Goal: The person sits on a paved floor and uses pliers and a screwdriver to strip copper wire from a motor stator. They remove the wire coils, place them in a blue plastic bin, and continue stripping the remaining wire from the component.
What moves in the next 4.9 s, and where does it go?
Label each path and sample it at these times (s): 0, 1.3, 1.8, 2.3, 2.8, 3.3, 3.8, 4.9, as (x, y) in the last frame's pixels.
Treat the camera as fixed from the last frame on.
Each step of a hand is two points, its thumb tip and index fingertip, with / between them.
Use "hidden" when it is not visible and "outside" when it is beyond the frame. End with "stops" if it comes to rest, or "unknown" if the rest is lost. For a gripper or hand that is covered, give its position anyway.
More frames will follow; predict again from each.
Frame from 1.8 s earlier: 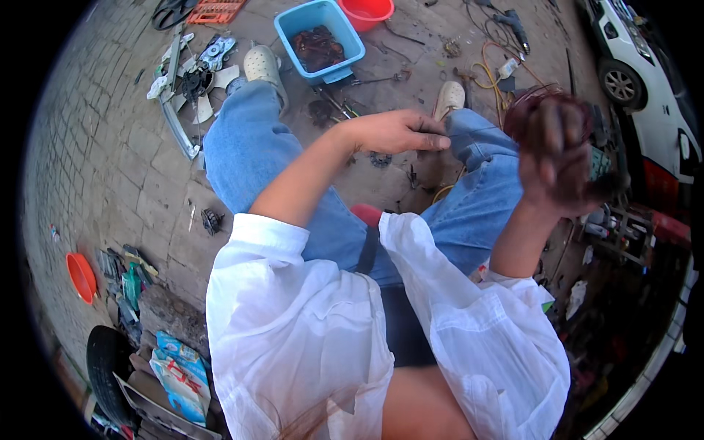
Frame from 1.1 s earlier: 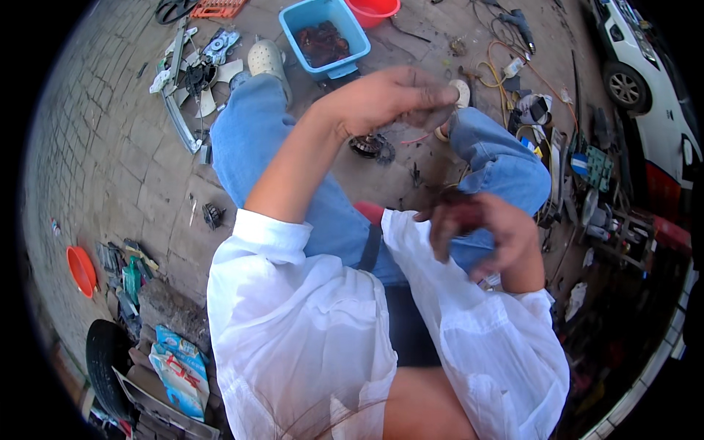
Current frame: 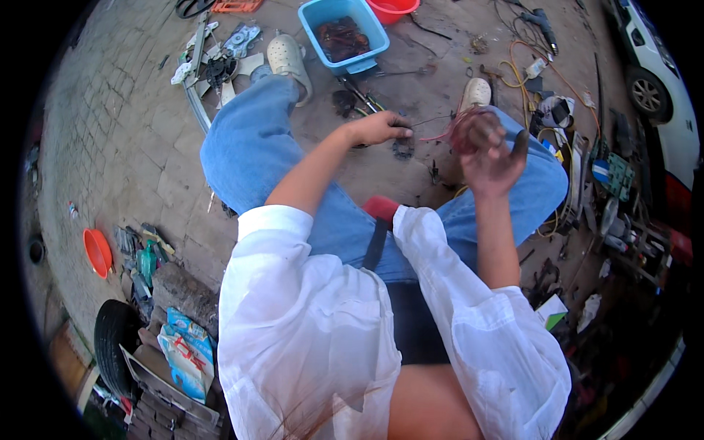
copper wire coil: (473, 130) (507, 136) (546, 109) (439, 139) (432, 161) (482, 108) (491, 119) (412, 117)
round motor stator: hidden (385, 130) (379, 140) (382, 139) (370, 131) (364, 135) (364, 135) (372, 128)
left hand: (412, 133)/(412, 136) (402, 113)/(398, 124) (427, 101)/(420, 114) (448, 105)/(437, 117) (425, 119)/(419, 122) (390, 154)/(390, 154) (368, 160)/(368, 159) (371, 148)/(370, 136)
right hand: (534, 134)/(502, 134) (545, 146)/(524, 124) (579, 130)/(551, 91) (426, 176)/(428, 154) (434, 188)/(428, 187) (515, 117)/(495, 97) (508, 107)/(495, 99) (444, 112)/(420, 107)

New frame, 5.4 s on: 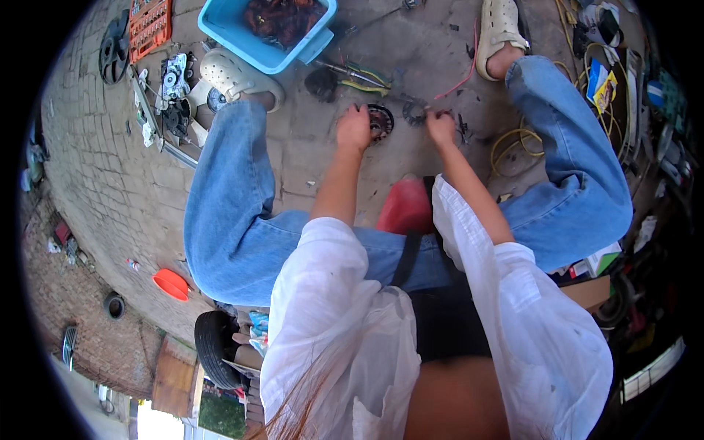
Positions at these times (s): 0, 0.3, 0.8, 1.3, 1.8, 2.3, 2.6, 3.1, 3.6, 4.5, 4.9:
copper wire coil: hidden hidden hidden hidden hidden hidden hidden hidden hidden (482, 323) (480, 306)
round motor stator: (377, 122) (378, 123) (378, 123) (378, 123) (378, 123) (378, 123) (376, 124) (381, 129) (374, 108) outside (310, 439)
green and yellow pliers: (368, 81) (368, 81) (385, 75) (415, 93) (409, 111) (415, 104) (409, 101) (417, 100) (478, 164) (446, 329) (441, 308)
left hand: (373, 132)/(364, 113) (372, 97)/(371, 78) (376, 83)/(384, 68) (421, 76)/(414, 73) (400, 98)/(398, 102) (387, 103)/(373, 91) (377, 131)/(352, 104) (388, 139)/(367, 120) (360, 83)/(353, 65) (332, 268)/(267, 182) (361, 255)/(313, 184)
right hand: (430, 99)/(430, 112) (407, 135)/(417, 155) (434, 117)/(435, 131) (428, 101)/(423, 116) (418, 110)/(410, 119) (420, 104)/(411, 105) (412, 95)/(405, 95) (412, 95)/(408, 95) (469, 193)/(461, 171) (446, 350)/(449, 318) (441, 329)/(445, 300)

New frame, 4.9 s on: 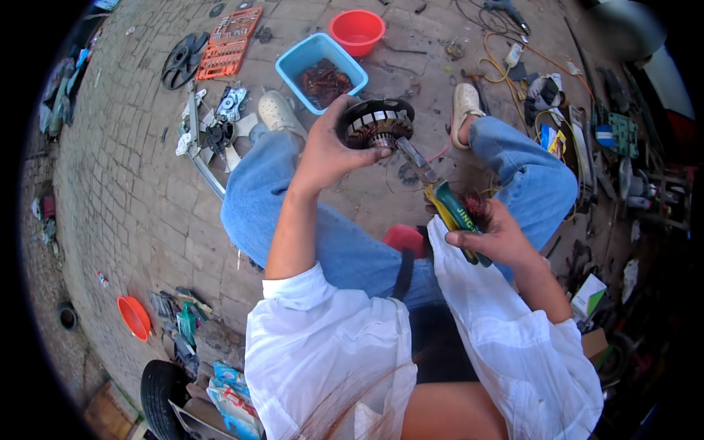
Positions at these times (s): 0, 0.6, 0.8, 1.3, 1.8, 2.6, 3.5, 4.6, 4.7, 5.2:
copper wire coil: (473, 209) (465, 205) (464, 204) (472, 206) (469, 209) (461, 212) (472, 204) (459, 195) (460, 195) (480, 198)
round motor stator: (376, 125) (387, 134) (391, 137) (395, 142) (402, 145) (417, 141) (402, 133) (400, 148) (402, 147) (408, 139)
green and yellow pliers: (443, 201) (442, 201) (441, 201) (449, 207) (449, 209) (438, 210) (450, 201) (442, 206) (443, 207) (458, 201)
left hand: (387, 155)/(370, 107) (388, 162)/(379, 122) (386, 163)/(378, 126) (389, 167)/(381, 128) (392, 169)/(385, 127) (383, 121)/(388, 117) (400, 132)/(386, 118) (403, 132)/(390, 129) (404, 132)/(392, 128) (389, 118)/(387, 116)
right hand: (448, 241)/(445, 222) (452, 243)/(467, 227) (453, 242)/(470, 227) (461, 243)/(472, 230) (454, 242)/(462, 231) (446, 247)/(446, 235) (456, 235)/(452, 211) (438, 215)/(447, 214) (437, 215)/(445, 213) (452, 210)/(451, 209)

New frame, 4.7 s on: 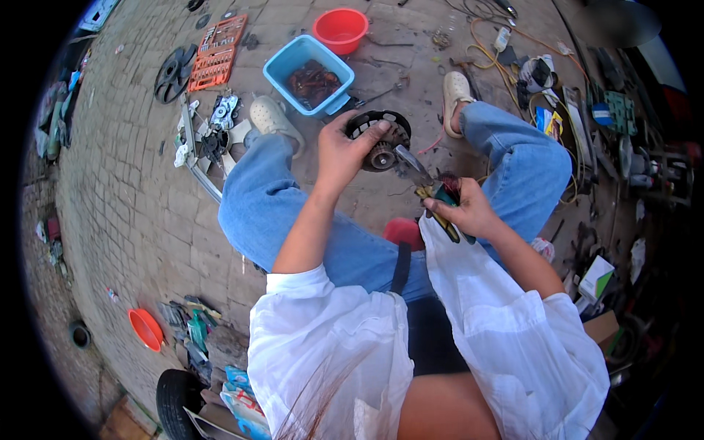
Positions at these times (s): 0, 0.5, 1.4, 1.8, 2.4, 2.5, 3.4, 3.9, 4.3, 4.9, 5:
copper wire coil: (449, 184) (468, 185) (471, 175) (466, 168) hidden hidden (435, 171) (450, 168) (454, 178) (468, 158) (462, 162)
round motor stator: (378, 140) (382, 133) (372, 129) (370, 133) (361, 169) (364, 173) (362, 167) stops
green and yellow pliers: (432, 197) (446, 190) (459, 181) (454, 175) (444, 178) (441, 179) (425, 180) (409, 175) (416, 176) (426, 178) (426, 178)
left hand: (385, 125)/(375, 123) (369, 113)/(369, 111) (346, 105)/(360, 112) (346, 109)/(361, 118) (355, 152)/(351, 161) (358, 157)/(352, 165) (430, 171)/(425, 177) (411, 182)/(406, 172) (428, 174)/(433, 152) (440, 205)/(441, 203) (433, 209)/(432, 208)
right hand: (427, 205)/(436, 203) (441, 199)/(440, 198) (455, 173)/(450, 177) (451, 164)/(447, 169) (446, 156)/(441, 162) (440, 160)/(436, 167) (423, 165)/(426, 181) (460, 144)/(460, 168) (464, 151)/(469, 175) (464, 145)/(459, 147) (480, 141)/(472, 141)

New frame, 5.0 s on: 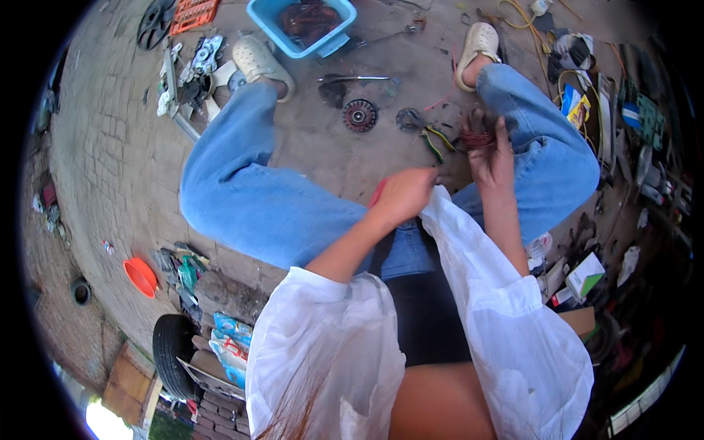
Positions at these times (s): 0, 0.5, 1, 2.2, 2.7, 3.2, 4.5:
copper wire coil: (476, 140) (468, 141) (444, 176) (436, 176) (427, 159) (428, 136) (436, 136)
long screwdriver: (352, 78) (352, 78) (352, 78) (352, 78) (352, 78) (352, 78) (410, 131)
left hand: (433, 184)/(433, 181) (406, 171)/(406, 169) (399, 184)/(403, 179) (429, 167)/(430, 162) (421, 151)/(422, 151) (377, 91)/(371, 84) (351, 123)/(338, 130)
right hand: (504, 120)/(494, 118) (500, 124)/(487, 115) (433, 193)/(426, 188) (454, 164)/(441, 192) (455, 129)/(428, 146) (445, 119)/(430, 142) (421, 125)/(415, 142)

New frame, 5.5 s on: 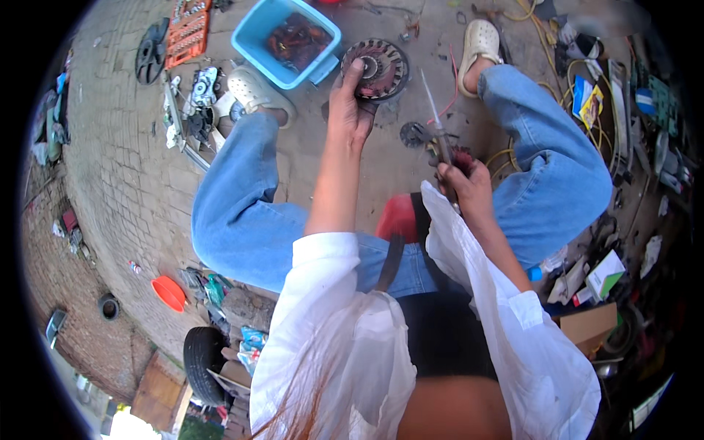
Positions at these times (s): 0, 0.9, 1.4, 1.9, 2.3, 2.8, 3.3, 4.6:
copper wire coil: (462, 163) (491, 295) (463, 318) (453, 305) (450, 278) (450, 267) (498, 271) (514, 244)
round motor stator: (374, 70) (348, 159) (332, 152) (319, 137) (325, 130) (319, 112) (341, 134) (403, 187)
long screwdriver: (440, 134) (457, 207) (429, 220) (427, 203) (422, 184) (420, 164) (456, 180) (473, 208)
left hand: (355, 62)/(362, 54) (301, 166)/(344, 59) (268, 177)/(306, 62) (293, 171)/(283, 62) (292, 159)/(292, 62) (286, 136)/(281, 58) (313, 123)/(316, 60) (411, 153)/(410, 124)
right hand: (439, 163)/(441, 170) (447, 306)/(461, 297) (425, 328)/(437, 325) (419, 304)/(427, 311) (409, 284)/(417, 282) (416, 270)/(418, 263) (456, 280)/(472, 275) (487, 259)/(501, 262)

